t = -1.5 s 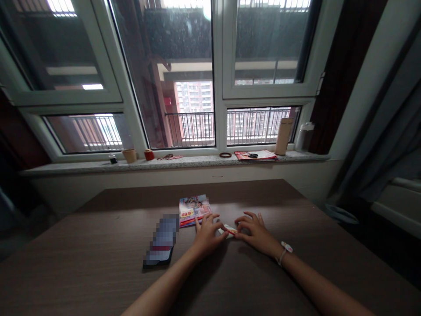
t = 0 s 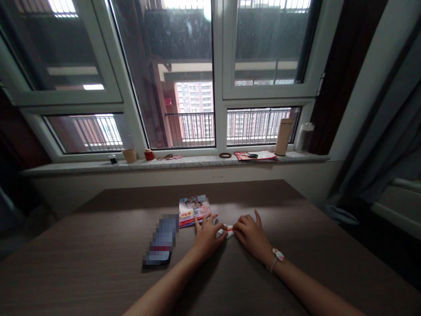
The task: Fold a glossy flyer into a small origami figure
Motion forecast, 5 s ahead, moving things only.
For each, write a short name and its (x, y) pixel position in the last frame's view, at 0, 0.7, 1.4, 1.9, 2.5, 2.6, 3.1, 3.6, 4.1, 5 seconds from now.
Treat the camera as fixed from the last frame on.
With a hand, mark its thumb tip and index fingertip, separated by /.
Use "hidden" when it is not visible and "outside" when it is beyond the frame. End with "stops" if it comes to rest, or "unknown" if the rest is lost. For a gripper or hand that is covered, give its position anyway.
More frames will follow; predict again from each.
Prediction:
right hand: (236, 229)/(233, 231) (235, 230)/(228, 224) (235, 232)/(234, 234) stops

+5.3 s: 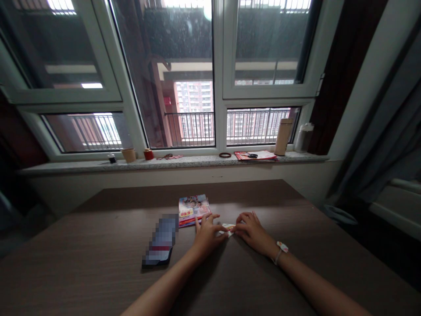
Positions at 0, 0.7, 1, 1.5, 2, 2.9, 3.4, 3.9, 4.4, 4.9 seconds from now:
right hand: (236, 232)/(230, 232) (237, 231)/(232, 231) (237, 229)/(235, 230) (238, 225)/(240, 228) (237, 225)/(240, 229) (237, 225)/(241, 230) (238, 224)/(240, 228) (234, 225)/(240, 229) (236, 225)/(236, 227) (234, 231)/(232, 224)

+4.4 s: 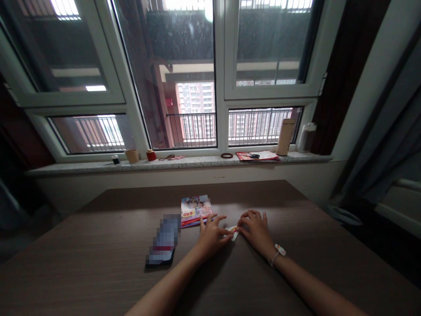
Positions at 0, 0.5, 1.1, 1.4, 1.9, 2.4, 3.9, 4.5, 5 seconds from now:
right hand: (238, 226)/(239, 228) (237, 232)/(234, 225) (235, 232)/(233, 225) (235, 227)/(234, 226) (235, 230)/(234, 226) stops

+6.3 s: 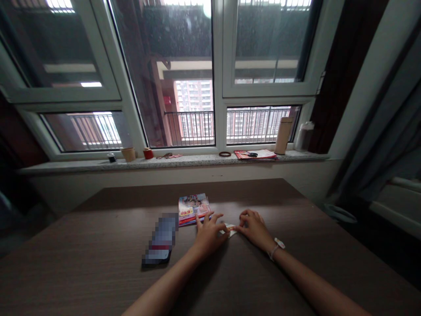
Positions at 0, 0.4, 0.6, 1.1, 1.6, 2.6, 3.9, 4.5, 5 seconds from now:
right hand: (235, 223)/(241, 228) (234, 228)/(240, 230) (233, 230)/(240, 229) (232, 231)/(240, 228) (234, 229)/(239, 226) (244, 227)/(241, 218) (236, 231)/(235, 225) (245, 226)/(238, 221) (241, 224)/(239, 225)

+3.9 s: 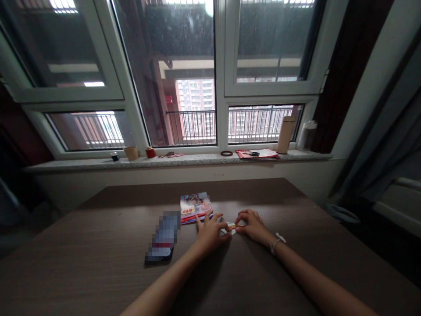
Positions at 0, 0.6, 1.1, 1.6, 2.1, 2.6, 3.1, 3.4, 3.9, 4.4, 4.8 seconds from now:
right hand: (237, 230)/(236, 224) (246, 225)/(239, 220) (242, 223)/(240, 224) (239, 224)/(239, 222) (238, 230)/(239, 221) (236, 236)/(239, 221) (236, 237)/(239, 221) (237, 231)/(239, 221) (239, 230)/(240, 221) (236, 235)/(239, 220) (239, 230)/(240, 222)

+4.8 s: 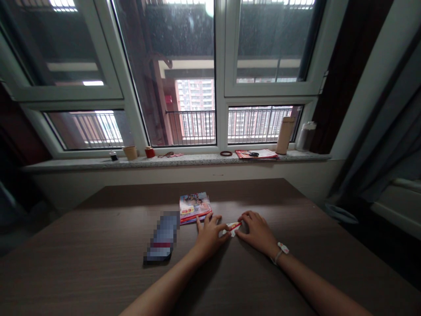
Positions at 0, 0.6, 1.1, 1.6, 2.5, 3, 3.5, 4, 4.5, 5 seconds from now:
right hand: (238, 231)/(239, 222) (242, 221)/(240, 221) (243, 220)/(239, 220) (238, 230)/(234, 230) (237, 233)/(234, 234) (236, 231)/(234, 232) (234, 226)/(236, 230) (234, 226)/(236, 230) (233, 226)/(236, 228) (232, 228)/(234, 225)

